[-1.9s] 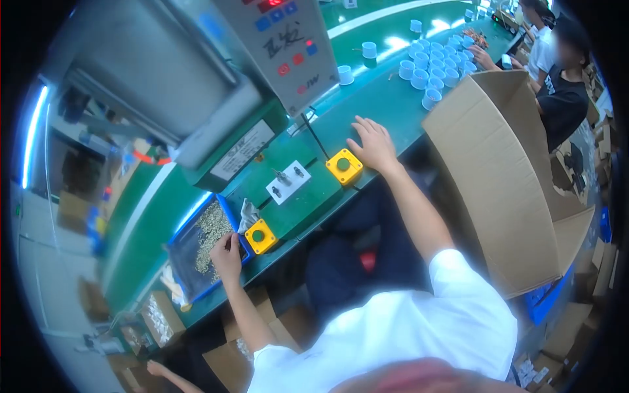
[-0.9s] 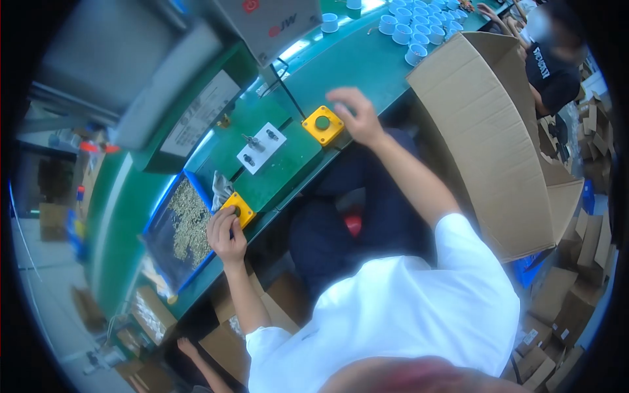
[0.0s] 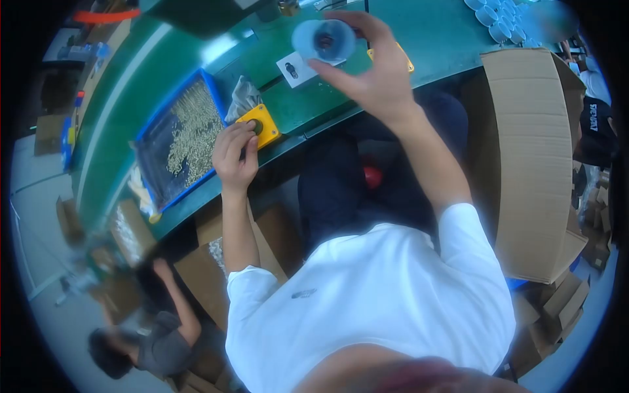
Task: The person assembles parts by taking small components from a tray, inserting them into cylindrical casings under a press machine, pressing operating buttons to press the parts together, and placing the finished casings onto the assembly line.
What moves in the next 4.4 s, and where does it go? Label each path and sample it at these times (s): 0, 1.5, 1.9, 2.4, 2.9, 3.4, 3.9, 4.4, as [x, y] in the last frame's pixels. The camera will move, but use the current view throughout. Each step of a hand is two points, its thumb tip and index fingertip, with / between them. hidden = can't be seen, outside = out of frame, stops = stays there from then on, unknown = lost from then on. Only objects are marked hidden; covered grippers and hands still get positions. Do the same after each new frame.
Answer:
light blue cylindrical casing: [323, 42] [302, 42] stops
left hand: [253, 133]/[250, 132] [253, 127]/[253, 126] [241, 131]/[241, 130] [246, 127]/[246, 125] [247, 79]/[243, 73] [301, 34]/[287, 30] [297, 35]/[288, 29] [293, 34]/[285, 29]
right hand: [318, 65]/[341, 15] [436, 176]/[423, 155] [315, 328]/[277, 336] [492, 263]/[490, 268] [411, 64]/[401, 51] [398, 56]/[393, 52] stops

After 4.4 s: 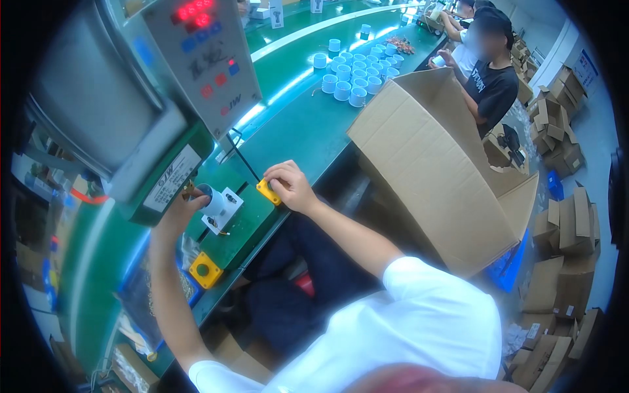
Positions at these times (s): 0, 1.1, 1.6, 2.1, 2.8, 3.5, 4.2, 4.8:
light blue cylindrical casing: [209, 199] [209, 199] [209, 199] [204, 196] [308, 145] hidden hidden hidden
light blue cylindrical casing: hidden hidden hidden hidden hidden [354, 99] [218, 197] [201, 194]
left hand: [201, 197]/[196, 194] [177, 283]/[174, 277] [178, 288]/[176, 286] [179, 285]/[177, 283] stops
right hand: [273, 181]/[269, 180] [291, 166]/[277, 172] [230, 201]/[225, 169] [207, 219]/[206, 178] [301, 160]/[311, 142] [344, 96]/[349, 88] [217, 213]/[216, 176] [200, 214]/[197, 179]

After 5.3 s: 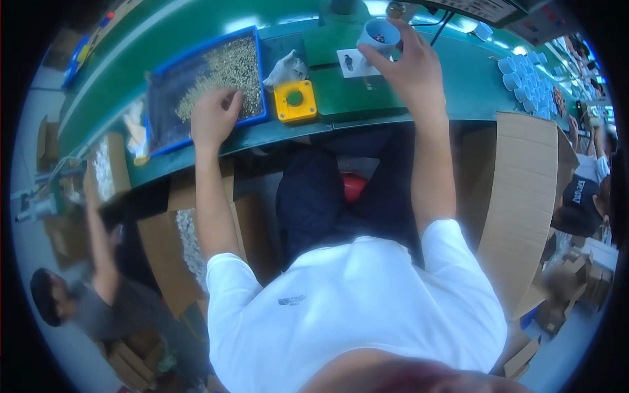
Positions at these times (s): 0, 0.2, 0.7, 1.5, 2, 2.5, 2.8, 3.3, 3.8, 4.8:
left hand: [239, 93]/[236, 93] [252, 97]/[247, 86] [284, 105]/[280, 94] [201, 114]/[204, 110] [240, 107]/[246, 96] [273, 109]/[294, 100] [292, 81]/[302, 75] [309, 60]/[315, 52] [295, 57]/[296, 54] [385, 37]/[375, 26]
right hand: [365, 49]/[392, 21] [401, 64]/[420, 49] [448, 85]/[442, 77] [437, 82]/[432, 74] [439, 90]/[441, 79] [437, 97]/[438, 86] [441, 97]/[442, 81] [447, 99]/[441, 83] [447, 109]/[448, 85] [434, 95]/[432, 81]

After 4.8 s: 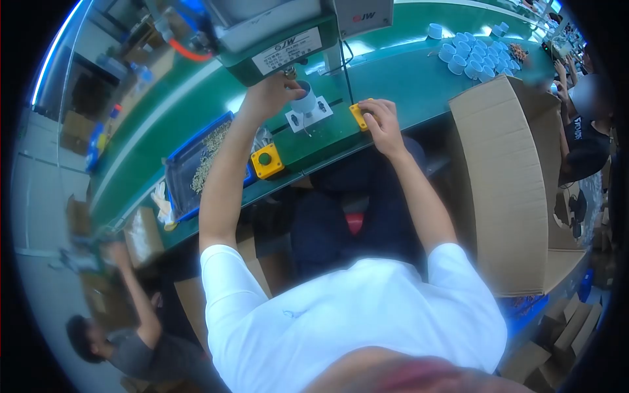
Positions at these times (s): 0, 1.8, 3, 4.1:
left hand: [302, 92]/[296, 87] [302, 94]/[296, 87] [266, 159]/[259, 154] [221, 167]/[222, 164]

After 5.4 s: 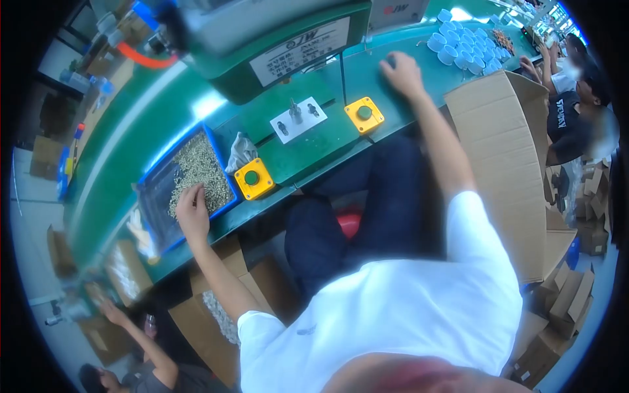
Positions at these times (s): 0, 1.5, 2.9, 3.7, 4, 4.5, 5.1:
left hand: [201, 189]/[200, 185] [199, 187]/[199, 183] [214, 174]/[209, 171] [294, 96]/[283, 92] [279, 117]/[269, 118] [250, 180]/[245, 174] [215, 190]/[214, 185]
right hand: [385, 62]/[395, 54] [291, 113]/[303, 79] [364, 120]/[364, 105] [366, 125]/[368, 106] [367, 125]/[368, 106] [370, 124]/[367, 110] [372, 118]/[371, 100]

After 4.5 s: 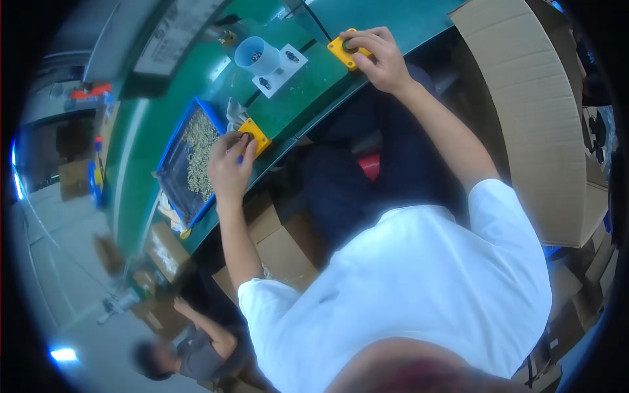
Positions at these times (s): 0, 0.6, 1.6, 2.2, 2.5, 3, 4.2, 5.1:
light blue cylindrical casing: [258, 57] [258, 57] [251, 44] outside hidden hidden hidden hidden
light blue cylindrical casing: hidden hidden hidden hidden hidden outside [268, 52] [268, 52]
left hand: [244, 143]/[238, 138] [220, 159]/[219, 154] [217, 161]/[215, 157] [218, 160]/[216, 156] [216, 158]/[213, 155] [216, 160]/[212, 158] [246, 144]/[241, 142] [218, 146]/[215, 141]
right hand: [358, 57]/[351, 43] [358, 50]/[351, 30] [253, 69]/[255, 24] [362, 19]/outside outside outside [347, 52]/[344, 44] [353, 52]/[347, 38]

